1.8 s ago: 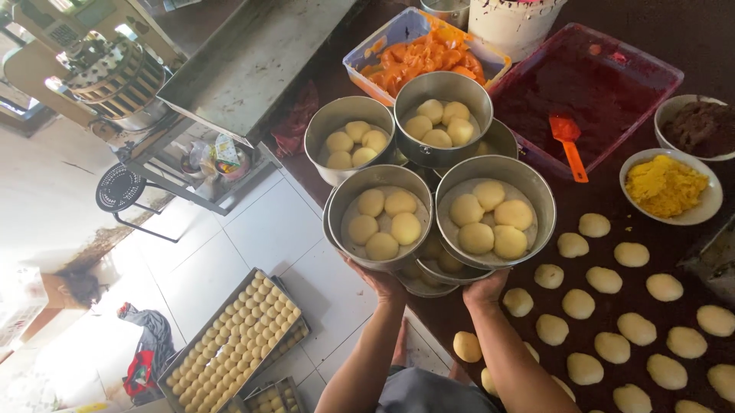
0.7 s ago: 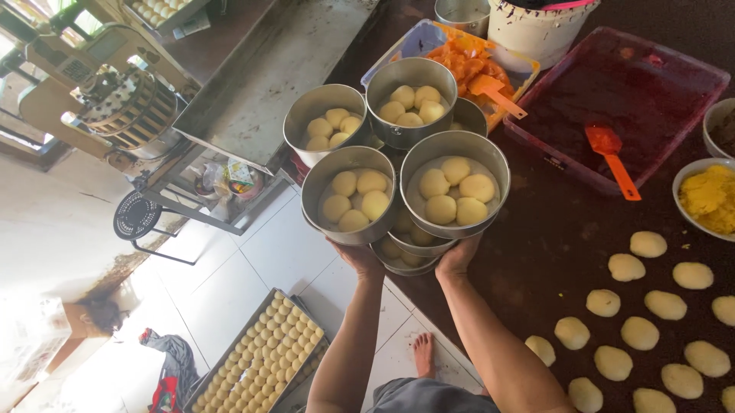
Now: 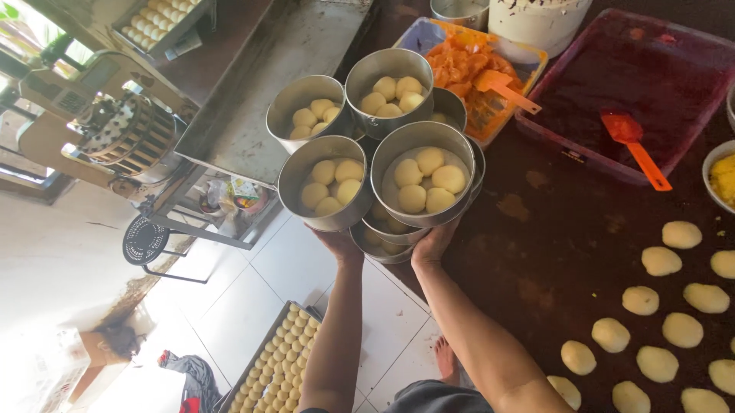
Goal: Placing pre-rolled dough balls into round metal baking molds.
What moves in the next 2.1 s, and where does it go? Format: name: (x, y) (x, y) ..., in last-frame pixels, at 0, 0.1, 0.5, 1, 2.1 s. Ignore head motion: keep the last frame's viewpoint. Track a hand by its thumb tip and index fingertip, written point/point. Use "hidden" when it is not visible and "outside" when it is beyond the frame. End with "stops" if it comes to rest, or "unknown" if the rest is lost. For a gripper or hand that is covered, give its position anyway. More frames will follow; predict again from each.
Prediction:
stack of round metal molds filled with dough: (379, 161) (379, 160) (379, 156) (382, 144) (411, 181)
left hand: (305, 226)/(313, 202) (306, 225)/(313, 202) (240, 198)/(230, 185) (292, 107)/(281, 81) (434, 263)/(433, 250)
right hand: (449, 211)/(455, 193) (449, 212)/(459, 193) (501, 195)/(521, 181) (427, 116)/(422, 89) outside

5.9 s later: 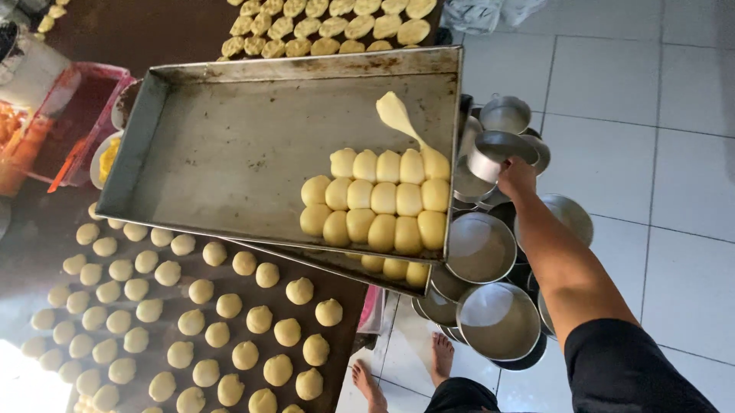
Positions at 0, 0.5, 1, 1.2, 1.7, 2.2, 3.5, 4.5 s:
round metal baking mold: (479, 247) (479, 247) (479, 247) (479, 247) (492, 266) (367, 405) outside outside
round metal baking mold: (498, 321) (498, 321) (498, 321) (498, 321) (493, 350) outside outside outside
round metal baking mold: (556, 227) (556, 227) (556, 227) (556, 227) (588, 252) hidden outside (28, 208)
round metal baking mold: hidden (578, 315) (578, 315) (566, 328) (581, 346) hidden outside (23, 282)
right hand: (502, 163)/(504, 162) (510, 186)/(518, 157) (570, 314)/(576, 294) (558, 291)/(558, 267) (584, 303)/(582, 293) unknown

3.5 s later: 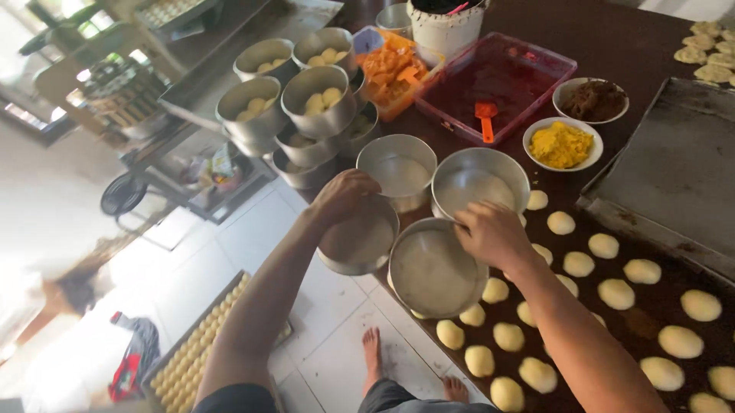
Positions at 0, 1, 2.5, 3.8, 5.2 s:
round metal baking mold: (396, 171) (388, 177) (385, 182) stops
round metal baking mold: (357, 234) (337, 222) (331, 223) stops
round metal baking mold: (480, 188) (458, 169) (470, 182) stops
round metal baking mold: (438, 268) (428, 230) (424, 226) (425, 235) (425, 235)
dough ball: hidden (511, 203) (511, 203) (511, 203) (472, 186)
dough ball: hidden (538, 222) (538, 222) (538, 222) (481, 193)
left hand: (369, 199)/(377, 194) (352, 196)/(361, 193) (415, 265)/(420, 260) (412, 261)/(415, 251) (465, 193)/(486, 179)
right hand: (457, 228)/(461, 222) (431, 198)/(440, 191) (437, 278)/(456, 257) (460, 288)/(466, 276) (478, 200)/(481, 189)

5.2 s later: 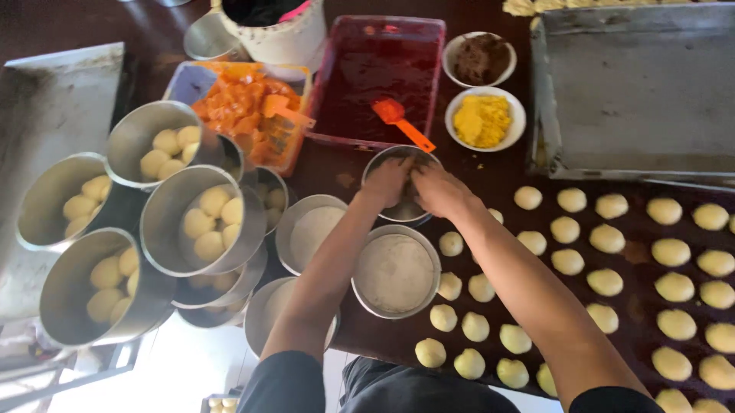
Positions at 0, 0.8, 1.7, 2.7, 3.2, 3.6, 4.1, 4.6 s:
dough ball: (402, 172) (415, 180) stops
dough ball: (418, 179) (433, 190) stops
dough ball: (527, 197) (505, 184) (386, 168) hidden hidden (401, 192) stops
dough ball: (572, 200) (545, 201) (422, 207) stops
dough ball: (611, 205) (611, 205) (611, 205) (401, 197) (403, 204) (405, 212) stops
dough ball: (454, 204) (454, 204) (454, 204) (454, 204) (454, 204) (476, 211) (398, 260) (421, 269)
dough ball: (487, 216) (487, 216) (487, 216) (487, 216) (487, 216) (518, 215) (420, 253) hidden
left hand: (400, 184)/(412, 159) (496, 192)/(506, 177) (398, 187)/(402, 170) (404, 182)/(409, 166) (449, 186)/(452, 171) (480, 209)/(481, 202) (405, 260)/(405, 250) (470, 262)/(478, 236)
right hand: (423, 192)/(417, 177) (547, 209)/(544, 193) (491, 198)/(495, 183) (407, 203)/(400, 185) (524, 218)/(529, 200) (515, 224)/(517, 207) (438, 277)/(429, 266) (523, 259)/(523, 239)

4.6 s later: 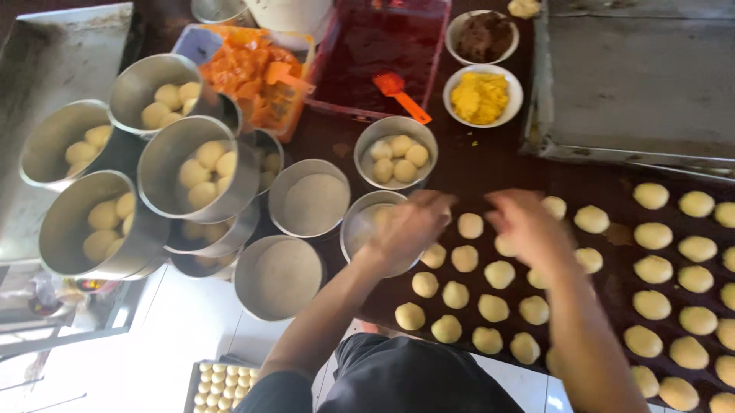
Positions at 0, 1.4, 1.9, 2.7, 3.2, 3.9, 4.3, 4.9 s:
dough ball: (552, 208) (396, 238) (375, 245) stops
dough ball: hidden (379, 229) (362, 226) (354, 232) (347, 227) (349, 233) stops
dough ball: (591, 219) (591, 219) (591, 219) (591, 219) (591, 219) (484, 195) (682, 235) (517, 247)
left hand: (438, 217)/(447, 192) (376, 231)/(379, 212) (388, 245)/(393, 215) (361, 231)/(371, 220) (353, 237)/(363, 213) (284, 254)/(282, 229) (277, 258)/(274, 235) (204, 290)/(194, 285)
right hand: (490, 217)/(491, 197) (397, 253)/(396, 232) (575, 249)/(588, 233) (562, 247)/(575, 228) (519, 212)/(528, 192) (486, 200)/(493, 163) (676, 231)/(718, 203) (514, 245)/(528, 218)

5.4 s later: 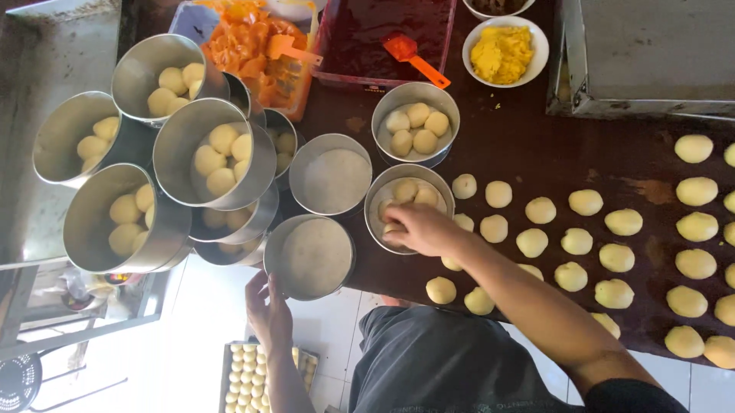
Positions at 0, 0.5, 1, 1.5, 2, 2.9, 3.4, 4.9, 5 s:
round metal baking mold: (309, 257) (309, 257) (309, 257) (309, 257) (309, 257) (309, 257) (309, 257) (330, 269) (330, 273)
left hand: (273, 274)/(266, 272) (282, 259)/(267, 248) (404, 240)/(403, 228) (365, 262)/(360, 237) (309, 258)/(307, 239) (511, 224)/(527, 194) (534, 213)/(549, 187) (323, 230)/(329, 225) (320, 232)/(325, 227)
right hand: (388, 235)/(390, 217) (404, 229)/(408, 222) (554, 255)/(554, 238) (529, 234)/(531, 220) (510, 249)/(514, 232) (601, 230)/(617, 196) (580, 215)/(578, 194) (411, 168)/(411, 162) (410, 169)/(410, 163)

